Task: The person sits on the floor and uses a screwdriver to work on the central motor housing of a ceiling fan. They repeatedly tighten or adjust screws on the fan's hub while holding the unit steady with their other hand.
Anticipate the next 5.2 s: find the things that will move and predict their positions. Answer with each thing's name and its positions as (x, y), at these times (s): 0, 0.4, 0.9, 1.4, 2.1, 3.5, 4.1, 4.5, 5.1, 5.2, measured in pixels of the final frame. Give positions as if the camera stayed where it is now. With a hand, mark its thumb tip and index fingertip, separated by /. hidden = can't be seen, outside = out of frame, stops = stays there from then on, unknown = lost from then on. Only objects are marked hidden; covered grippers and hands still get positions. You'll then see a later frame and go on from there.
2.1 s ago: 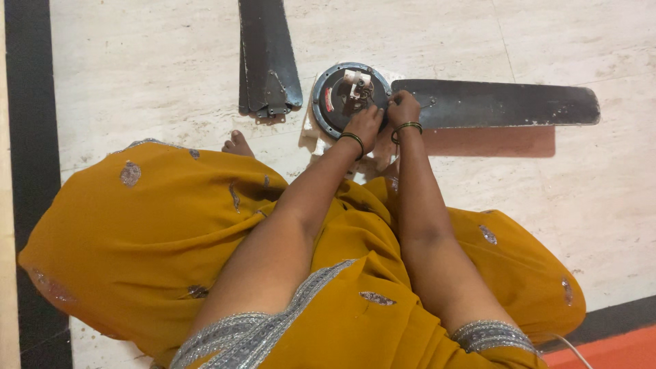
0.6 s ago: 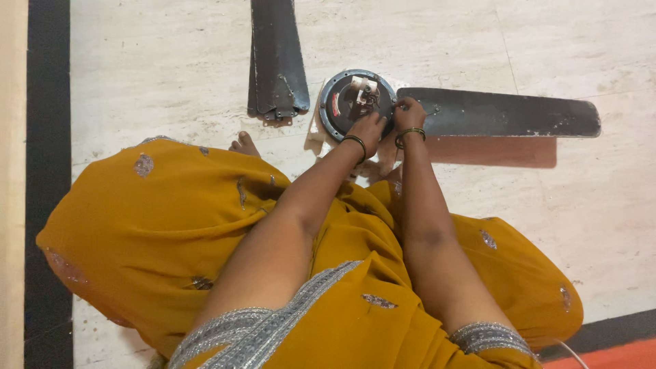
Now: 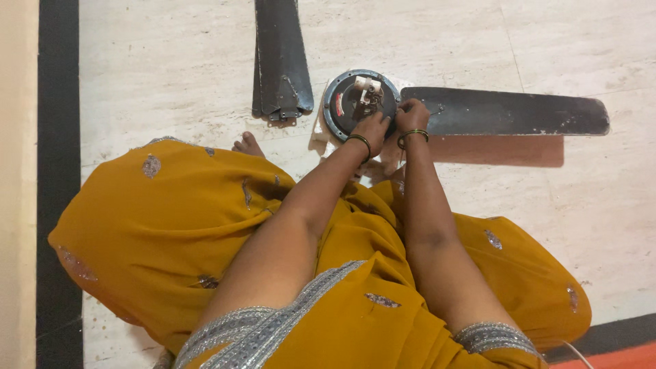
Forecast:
left hand: (381, 132)/(387, 120) (380, 131)/(388, 118) (382, 137)/(389, 119) (378, 138)/(388, 122) (416, 136)/(415, 142) (406, 101)/(417, 96) (409, 101)/(427, 99) (416, 127)/(421, 129) (407, 132)/(398, 114) (409, 133)/(397, 114)
right hand: (399, 109)/(402, 107) (398, 109)/(405, 109) (398, 106)/(405, 104) (400, 109)/(405, 108) (415, 101)/(416, 101) (405, 96)/(406, 94) (400, 103)/(403, 98) (400, 104)/(408, 102) stops

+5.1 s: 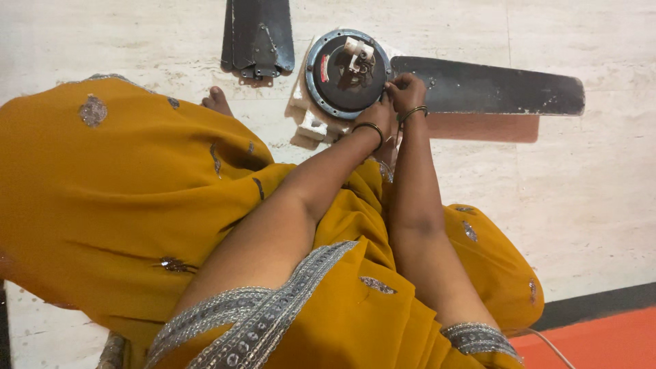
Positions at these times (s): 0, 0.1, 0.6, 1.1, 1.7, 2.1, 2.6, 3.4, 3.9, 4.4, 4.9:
green-handled screwdriver: hidden hidden hidden (419, 96) (418, 70) (416, 70) (413, 67) (408, 62) stops
left hand: (392, 111)/(384, 90) (394, 111)/(384, 89) (392, 115)/(380, 92) (386, 120)/(381, 88) (392, 132)/(381, 88) (390, 129)/(383, 87) (388, 123)/(380, 100) (389, 118)/(381, 90) (388, 123)/(381, 90) (388, 105)/(384, 95) (389, 102)/(384, 96)
right hand: (386, 83)/(392, 84) (386, 81)/(391, 82) (391, 79)/(390, 81) (435, 77)/(439, 64) (426, 53)/(436, 50) (422, 54)/(433, 50) (414, 51)/(426, 47) (404, 57)/(419, 46) (398, 56)/(418, 48) (393, 56)/(412, 45) (400, 57)/(411, 39)

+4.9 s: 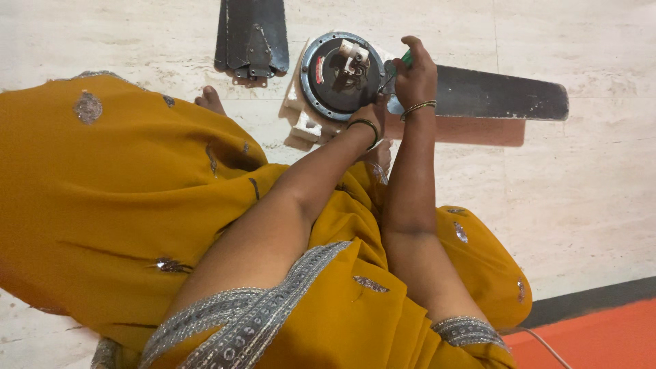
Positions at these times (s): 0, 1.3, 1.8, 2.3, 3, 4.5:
green-handled screwdriver: (400, 67) (404, 75) (409, 80) (412, 79) (408, 82) (416, 71)
left hand: (384, 105)/(379, 99) (395, 26)/(382, 16) (349, 96)/(345, 91) (358, 117)/(352, 89) (352, 127)/(352, 85) (337, 122)/(351, 87)
right hand: (396, 61)/(407, 43) (418, 70)/(415, 55) (416, 68)/(427, 65) (420, 66)/(423, 61) (414, 75)/(418, 62) (420, 62)/(429, 57)

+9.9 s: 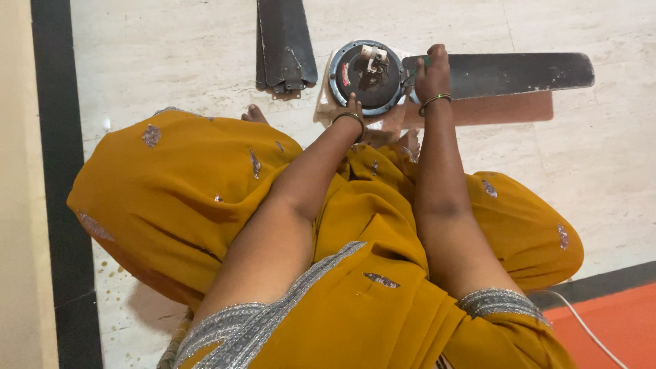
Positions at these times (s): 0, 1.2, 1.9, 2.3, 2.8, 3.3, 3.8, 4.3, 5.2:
left hand: (358, 140)/(355, 101) (360, 137)/(357, 103) (361, 141)/(359, 106) (358, 140)/(356, 104) (357, 140)/(354, 105) (360, 138)/(356, 103) (359, 141)/(369, 115) (359, 141)/(354, 103) (356, 141)/(364, 111)
right hand: (423, 61)/(429, 52) (427, 63)/(429, 52) (418, 62)/(426, 56) (418, 70)/(415, 55) (420, 62)/(428, 59) (416, 66)/(426, 60) (415, 68)/(418, 55) stops

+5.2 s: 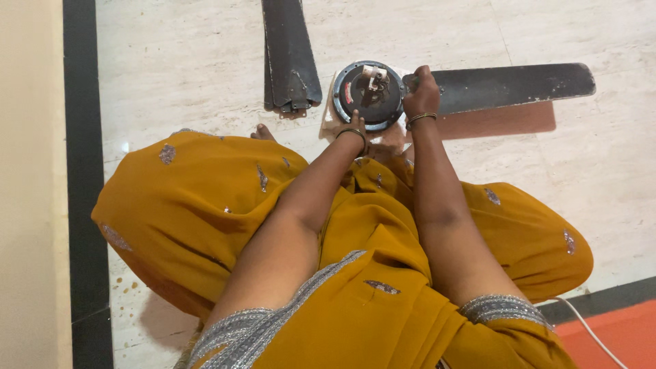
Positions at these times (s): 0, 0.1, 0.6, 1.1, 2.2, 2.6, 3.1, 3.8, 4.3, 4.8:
left hand: (362, 155)/(368, 127) (365, 153)/(359, 117) stops

